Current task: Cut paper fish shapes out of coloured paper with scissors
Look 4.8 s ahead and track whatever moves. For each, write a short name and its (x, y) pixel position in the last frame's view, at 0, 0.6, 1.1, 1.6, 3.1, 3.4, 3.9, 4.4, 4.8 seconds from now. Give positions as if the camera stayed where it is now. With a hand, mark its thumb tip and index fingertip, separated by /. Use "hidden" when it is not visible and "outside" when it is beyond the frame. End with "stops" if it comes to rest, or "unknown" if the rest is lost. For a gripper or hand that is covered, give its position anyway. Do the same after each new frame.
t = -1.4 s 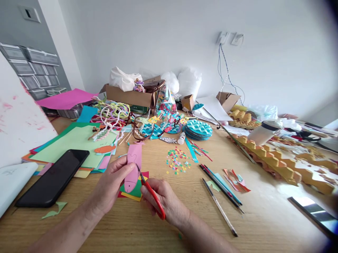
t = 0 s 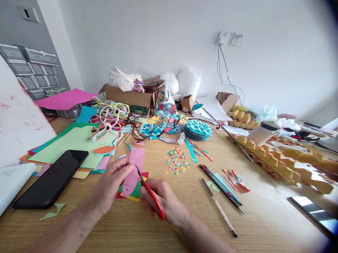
pink paper with fish outline: (133, 171) (131, 172) (133, 170) (139, 171) stops
left hand: (137, 165)/(137, 173) (137, 163)/(136, 169) (136, 163)/(133, 168) (141, 167)/(139, 166) (139, 168)/(135, 173) stops

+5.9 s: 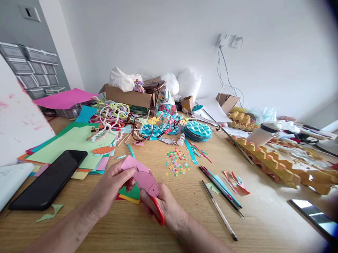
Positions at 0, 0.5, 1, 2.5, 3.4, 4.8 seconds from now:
left hand: (138, 169)/(134, 176) (138, 165)/(140, 170) (138, 166)/(137, 173) (140, 166)/(138, 168) stops
right hand: (138, 188)/(149, 210) (137, 191)/(146, 206) (137, 190)/(146, 208) (138, 187)/(144, 204) stops

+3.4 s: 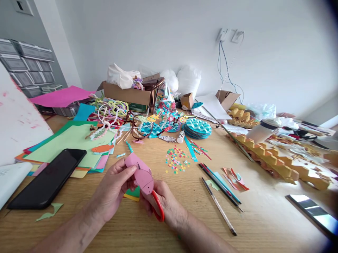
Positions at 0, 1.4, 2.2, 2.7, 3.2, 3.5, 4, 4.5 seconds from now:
pink paper with fish outline: (140, 174) (140, 174) (137, 177) (137, 180) stops

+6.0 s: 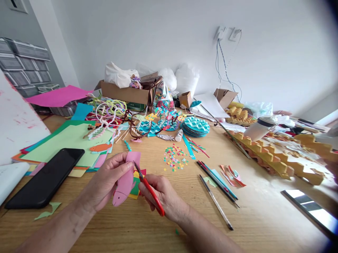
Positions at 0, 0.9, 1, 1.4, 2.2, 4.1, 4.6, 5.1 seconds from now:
pink paper with fish outline: (127, 179) (127, 180) (126, 180) (125, 180) (121, 167) (143, 164) (145, 162) (150, 158)
red-handled scissors: (148, 187) (148, 187) (148, 187) (148, 187) (152, 181) (169, 162) (171, 161) (177, 159)
left hand: (137, 163)/(136, 164) (136, 165)/(136, 165) (136, 164)/(137, 164) (136, 165)/(137, 164) (130, 154)/(127, 156) (124, 164)/(124, 166) unknown
right hand: (135, 184)/(147, 197) (135, 185)/(148, 197) (135, 185)/(148, 197) (134, 185)/(148, 197) (141, 176)/(149, 191) (157, 163)/(160, 163) (159, 162)/(163, 162) (164, 159)/(168, 158)

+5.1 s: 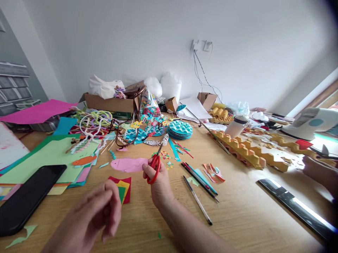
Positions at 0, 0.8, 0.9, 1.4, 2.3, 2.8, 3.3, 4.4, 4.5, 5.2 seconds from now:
pink paper with fish outline: (129, 165) (128, 165) (127, 166) (120, 171) (103, 169) (113, 169) (115, 169) (115, 169) (115, 169) (111, 167)
red-handled scissors: (156, 163) (156, 164) (154, 165) (149, 169) (126, 196) (131, 189) stops
left hand: (112, 190)/(114, 199) (128, 179)/(129, 174) (128, 177)/(129, 173) (128, 170)/(129, 172) (116, 165)/(114, 166) (124, 165)/(123, 165) (127, 164)/(126, 165) (127, 164)/(126, 165) (127, 165)/(126, 164) (124, 163)/(121, 163)
right hand: (143, 164)/(148, 164) (143, 164)/(148, 164) (142, 165)/(147, 164) (135, 172)/(140, 171) (113, 190)/(125, 205) (120, 181)/(125, 198) (123, 180)/(124, 198) (122, 179)/(122, 199) (122, 179)/(121, 198) (120, 180)/(127, 198)

